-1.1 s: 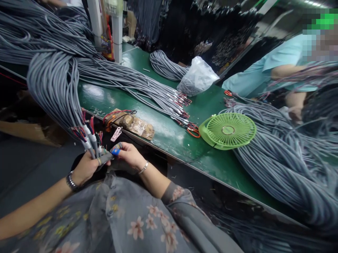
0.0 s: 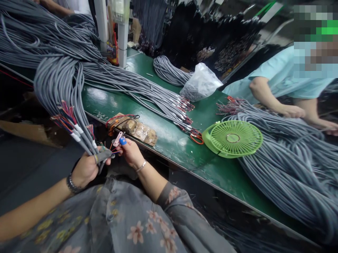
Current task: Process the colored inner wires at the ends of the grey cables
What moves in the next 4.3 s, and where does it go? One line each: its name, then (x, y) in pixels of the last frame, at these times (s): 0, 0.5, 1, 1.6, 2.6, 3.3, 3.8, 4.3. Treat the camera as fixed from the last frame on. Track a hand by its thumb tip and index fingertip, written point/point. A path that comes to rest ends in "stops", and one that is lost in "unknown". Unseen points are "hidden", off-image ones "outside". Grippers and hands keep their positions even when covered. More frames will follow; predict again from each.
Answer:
bundle of grey cables: (74, 109) (72, 106) (74, 112) (72, 109) (72, 110) (73, 111) (72, 111) (72, 115)
left hand: (113, 153)/(107, 158) (116, 153)/(110, 159) (109, 153)/(105, 156) (114, 152)/(107, 157) (115, 157)/(108, 161) (109, 157)/(105, 161) (111, 159)/(106, 161) (114, 160)/(106, 165)
right hand: (117, 133)/(116, 145) (120, 125)/(114, 138) (118, 129)/(115, 141) (119, 129)/(114, 139) (109, 154)/(117, 157) (103, 154)/(113, 156) (105, 150)/(116, 157) (99, 153)/(111, 155)

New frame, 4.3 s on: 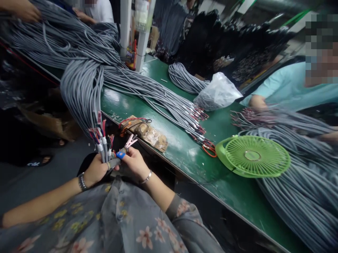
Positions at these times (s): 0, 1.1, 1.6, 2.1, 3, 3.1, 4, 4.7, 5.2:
bundle of grey cables: (90, 112) (92, 110) (93, 103) (92, 105) (90, 112) (92, 112) (93, 109) (94, 115) (94, 111)
right hand: (110, 151)/(120, 154) (122, 147)/(126, 152) (133, 131)/(127, 145) (131, 127)/(123, 137) (129, 131)/(124, 141) (128, 131)/(123, 139) (130, 131)/(123, 142) (115, 158)/(121, 159) (115, 154)/(121, 155)

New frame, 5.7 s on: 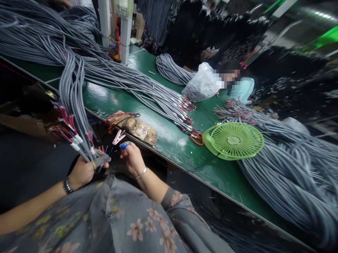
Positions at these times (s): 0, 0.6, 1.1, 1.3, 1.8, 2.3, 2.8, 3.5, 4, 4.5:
left hand: (111, 157)/(105, 160) (117, 150)/(109, 152) (117, 151)/(109, 154) (115, 154)/(107, 157) (114, 149)/(107, 151) (114, 152)/(108, 153) (117, 164)/(109, 166) (113, 158)/(106, 160) (112, 156)/(104, 158) (115, 151)/(107, 153)
right hand: (116, 144)/(122, 150) (120, 129)/(113, 140) (122, 124)/(114, 136) (121, 127)/(114, 137) (120, 126)/(114, 138) (121, 126)/(111, 141) (104, 158)/(108, 155) (102, 150)/(112, 152) (109, 142)/(114, 148) (120, 127)/(114, 139)

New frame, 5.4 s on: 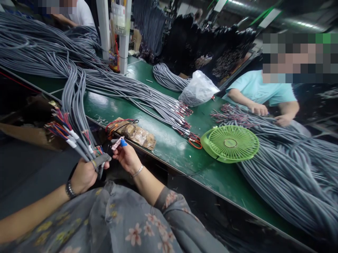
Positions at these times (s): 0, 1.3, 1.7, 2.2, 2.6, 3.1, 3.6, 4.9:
bundle of grey cables: (76, 112) (73, 113) (76, 117) (76, 114) (75, 115) (76, 115) (77, 116) (68, 133)
left hand: (111, 156)/(104, 157) (116, 153)/(106, 162) (109, 159)/(100, 165) (111, 153)/(102, 160) (111, 153)/(103, 160) (113, 154)/(105, 160) (107, 161)/(100, 164) (109, 181)/(108, 175)
right hand: (116, 134)/(114, 144) (115, 135)/(112, 140) (117, 140)/(115, 150) (121, 132)/(116, 144) (120, 131)/(112, 142) (121, 129)/(114, 139) (123, 138)/(118, 149) (111, 175)/(112, 177)

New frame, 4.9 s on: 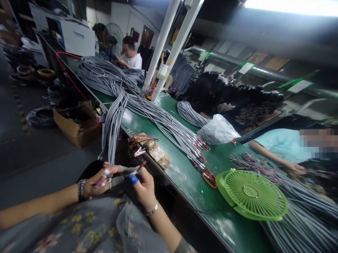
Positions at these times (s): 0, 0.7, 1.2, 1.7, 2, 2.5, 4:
bundle of grey cables: (112, 130) (114, 130) (117, 127) (115, 123) (116, 122) (116, 125) (119, 120)
left hand: (126, 178)/(124, 174) (111, 160)/(105, 162) (119, 168)/(119, 166) (111, 173)/(103, 179) (102, 143)/(105, 145) (123, 162)/(115, 167) (131, 165)/(121, 171)
right hand: (129, 174)/(127, 178) (133, 176)/(127, 179) (115, 179)/(115, 181) (119, 173)/(113, 177) (117, 176)/(111, 181) (124, 169)/(120, 172) (123, 159)/(126, 163)

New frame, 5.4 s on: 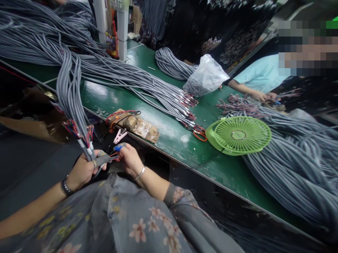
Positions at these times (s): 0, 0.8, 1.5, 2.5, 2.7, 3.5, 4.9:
left hand: (113, 156)/(105, 168) (119, 150)/(109, 159) (114, 150)/(108, 160) (111, 150)/(107, 157) (114, 149)/(110, 157) (116, 159)/(108, 167) (111, 152)/(106, 160)
right hand: (113, 145)/(119, 149) (120, 124)/(115, 134) (122, 129)/(118, 140) (119, 128)/(114, 136) (119, 127)/(116, 135) (105, 155)/(112, 154) (104, 147)/(114, 152)

